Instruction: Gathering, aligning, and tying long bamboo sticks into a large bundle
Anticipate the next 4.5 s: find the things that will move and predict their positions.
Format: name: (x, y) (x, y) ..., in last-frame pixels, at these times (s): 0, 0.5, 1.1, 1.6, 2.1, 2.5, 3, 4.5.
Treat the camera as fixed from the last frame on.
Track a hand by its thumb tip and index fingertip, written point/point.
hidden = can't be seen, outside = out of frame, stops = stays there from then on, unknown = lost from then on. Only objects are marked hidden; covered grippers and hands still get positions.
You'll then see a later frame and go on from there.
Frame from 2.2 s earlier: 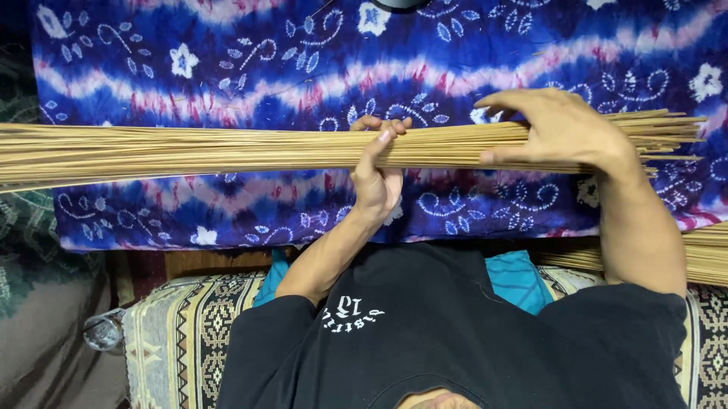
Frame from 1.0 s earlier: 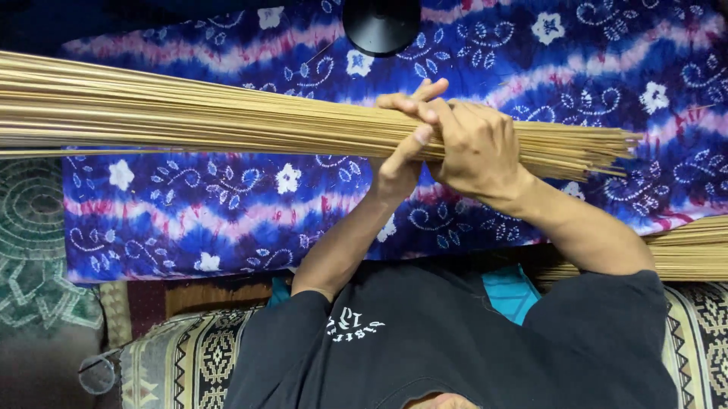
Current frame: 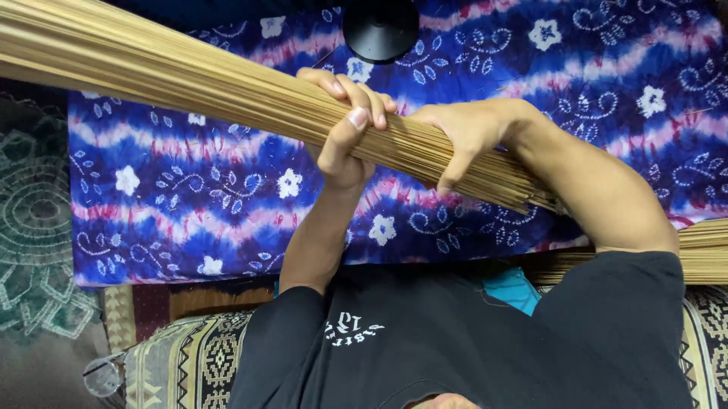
bundle of long thin bamboo sticks: (256, 95) (255, 26) outside outside outside outside outside (389, 12)
left hand: (357, 112)/(337, 89) (423, 102)/(387, 58) (392, 58)/(356, 14) (402, 64)/(389, 41) (426, 48)/outside (443, 63)/outside (442, 82)/(421, 39) (430, 86)/(415, 62)
right hand: (449, 195)/(423, 164) (436, 172)/(369, 83) (382, 158)/(337, 42) (375, 144)/(352, 86) (366, 126)/(349, 45) (380, 117)/(376, 50) (440, 159)/(448, 121) (375, 108)/(388, 97)

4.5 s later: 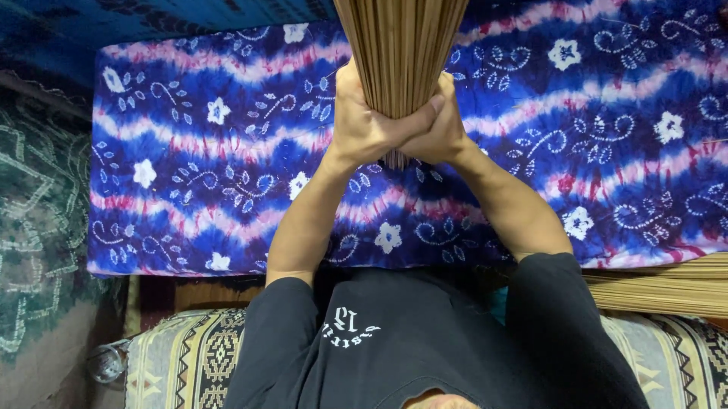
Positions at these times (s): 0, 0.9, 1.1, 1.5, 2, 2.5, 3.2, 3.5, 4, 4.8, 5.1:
bundle of long thin bamboo sticks: (400, 34) (417, 40) (409, 43) (400, 42) (399, 42) (393, 38) (396, 37) (390, 37) (394, 34) (374, 41) (369, 44)
left hand: (437, 101)/(423, 78) (439, 136)/(405, 33) (439, 131)/(404, 34) (435, 112)/(412, 49) (437, 119)/(384, 6) (434, 103)/(406, 29) (431, 127)/(411, 57) (430, 110)/(412, 75) (427, 106)/(415, 77) (421, 113)/(410, 75) (417, 104)/(404, 85)
right hand: (386, 122)/(398, 112) (385, 135)/(390, 95) (381, 140)/(380, 91) (383, 145)/(378, 93) (391, 149)/(385, 64) (377, 143)/(378, 74) (380, 152)/(375, 84) (371, 155)/(366, 83) (371, 160)/(366, 83) (363, 152)/(361, 65) (361, 151)/(361, 60)

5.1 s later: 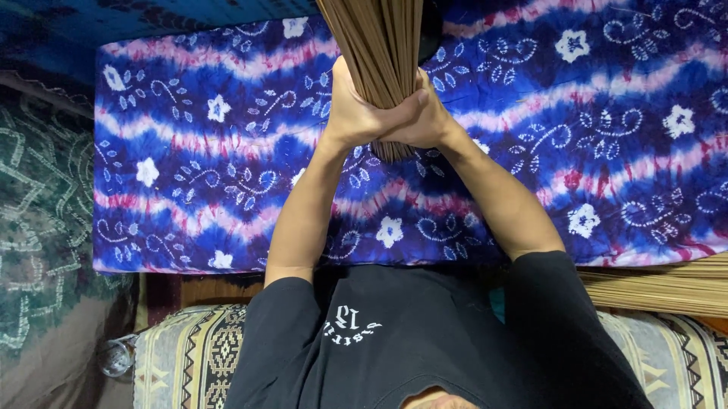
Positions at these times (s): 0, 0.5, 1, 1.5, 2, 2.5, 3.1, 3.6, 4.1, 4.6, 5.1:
bundle of long thin bamboo sticks: (375, 34) (363, 40) (371, 33) (376, 28) (366, 32) (428, 30) (430, 24) (436, 25) (326, 28) (309, 94) (310, 115)
left hand: (422, 95)/(410, 76) (413, 84)/(407, 72) (418, 88)/(410, 79) (427, 120)/(374, 3) (418, 100)/(404, 57) (435, 137)/(430, 84) (428, 129)/(420, 98) (456, 132)/(421, 54) (225, 11)/outside (243, 82)/(246, 75) (268, 105)/(268, 106)
right hand: (365, 144)/(367, 51) (362, 144)/(365, 44) (353, 164)/(357, 60) (352, 163)/(360, 49) (390, 145)/(413, 8) (382, 132)/(376, 44) (382, 109)/(388, 65) (398, 93)/(403, 68) (425, 88)/(439, 69) (450, 71)/(453, 74) (436, 90)/(430, 81)

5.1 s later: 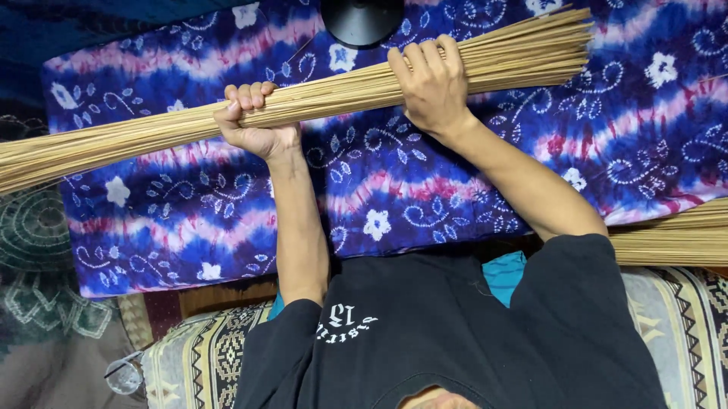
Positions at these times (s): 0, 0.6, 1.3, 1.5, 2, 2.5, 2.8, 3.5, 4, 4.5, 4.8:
bundle of long thin bamboo sticks: (279, 107) (284, 117) (348, 81) (373, 70) (392, 36) (411, 16) (403, 15) (399, 11) (401, 13) stops
left hand: (233, 101)/(233, 102) (248, 112)/(247, 110) (329, 100)/(291, 65) (293, 113)/(282, 72) (314, 57)/(312, 42) (328, 42)/(320, 14) (332, 43)/(320, 13) (273, 49)/(263, 21) (279, 48)/(272, 18) (288, 66)/(285, 19) (293, 50)/(285, 6)
right hand: (409, 63)/(401, 54) (337, 89)/(333, 80) (416, 41)/(423, 57) (433, 30)/(444, 44) outside/(479, 1) outside outside outside outside (508, 8)/outside (510, 14)/outside

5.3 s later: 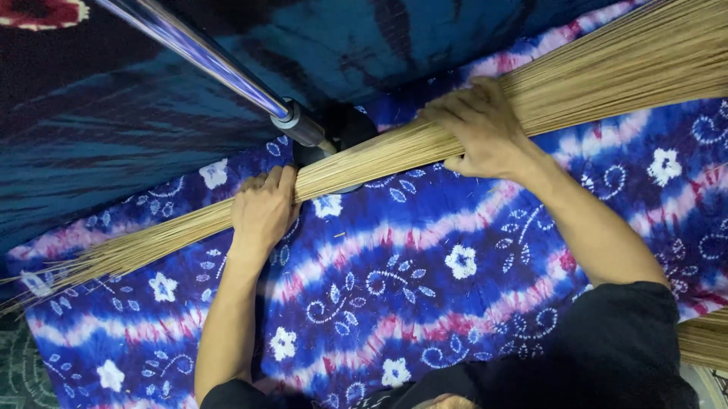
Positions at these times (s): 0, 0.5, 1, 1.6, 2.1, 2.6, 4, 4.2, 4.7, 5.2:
bundle of long thin bamboo sticks: (392, 151) (395, 154) (397, 154) (388, 153) (389, 158) (404, 160) (412, 143) (407, 144) (398, 140) (397, 141)
left hand: (288, 191)/(284, 171) (293, 184)/(291, 168) (307, 182)/(306, 163) (258, 208)/(249, 191) (251, 215)/(242, 201) (230, 226)/(215, 226) (329, 227)/(289, 157) (341, 219)/(307, 155) (337, 193)/(312, 146) (341, 210)/(341, 205)
right hand: (446, 157)/(426, 112) (456, 117)/(445, 103) (462, 112)/(462, 108) (464, 130)/(451, 100) (466, 122)/(460, 121) (445, 131)/(429, 126) (429, 185)/(427, 100) (432, 187)/(426, 98) (421, 171)/(431, 96) (437, 158)/(444, 140)

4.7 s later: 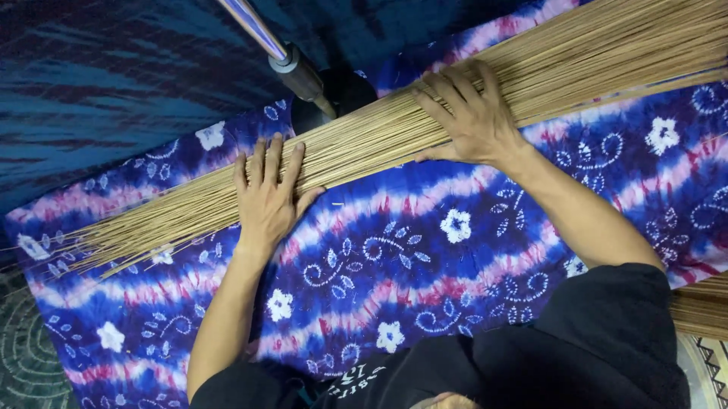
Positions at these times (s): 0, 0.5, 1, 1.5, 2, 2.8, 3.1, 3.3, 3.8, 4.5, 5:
bundle of long thin bamboo sticks: (387, 132) (385, 132) (388, 127) (387, 125) (387, 131) (382, 130) (381, 128) (383, 128) (391, 123) (409, 116) (410, 119)
left hand: (327, 186)/(300, 140) (332, 203)/(332, 199) (340, 198)/(332, 187) (341, 201)/(333, 177) (344, 205)/(345, 181) (347, 214)/(344, 176) (347, 218)/(340, 174) (346, 222)/(341, 177) (339, 207)/(331, 194) (313, 195)/(295, 158) (318, 198)/(295, 162)
right hand: (410, 162)/(416, 85) (425, 147)/(432, 129) (419, 165)/(438, 150) (417, 165)/(436, 144) (364, 188)/(370, 180) (364, 197)/(368, 171) (361, 197)/(365, 169) (362, 199)/(363, 170) (401, 176)/(406, 167) (609, 91)/(644, 76) (618, 95)/(648, 82)

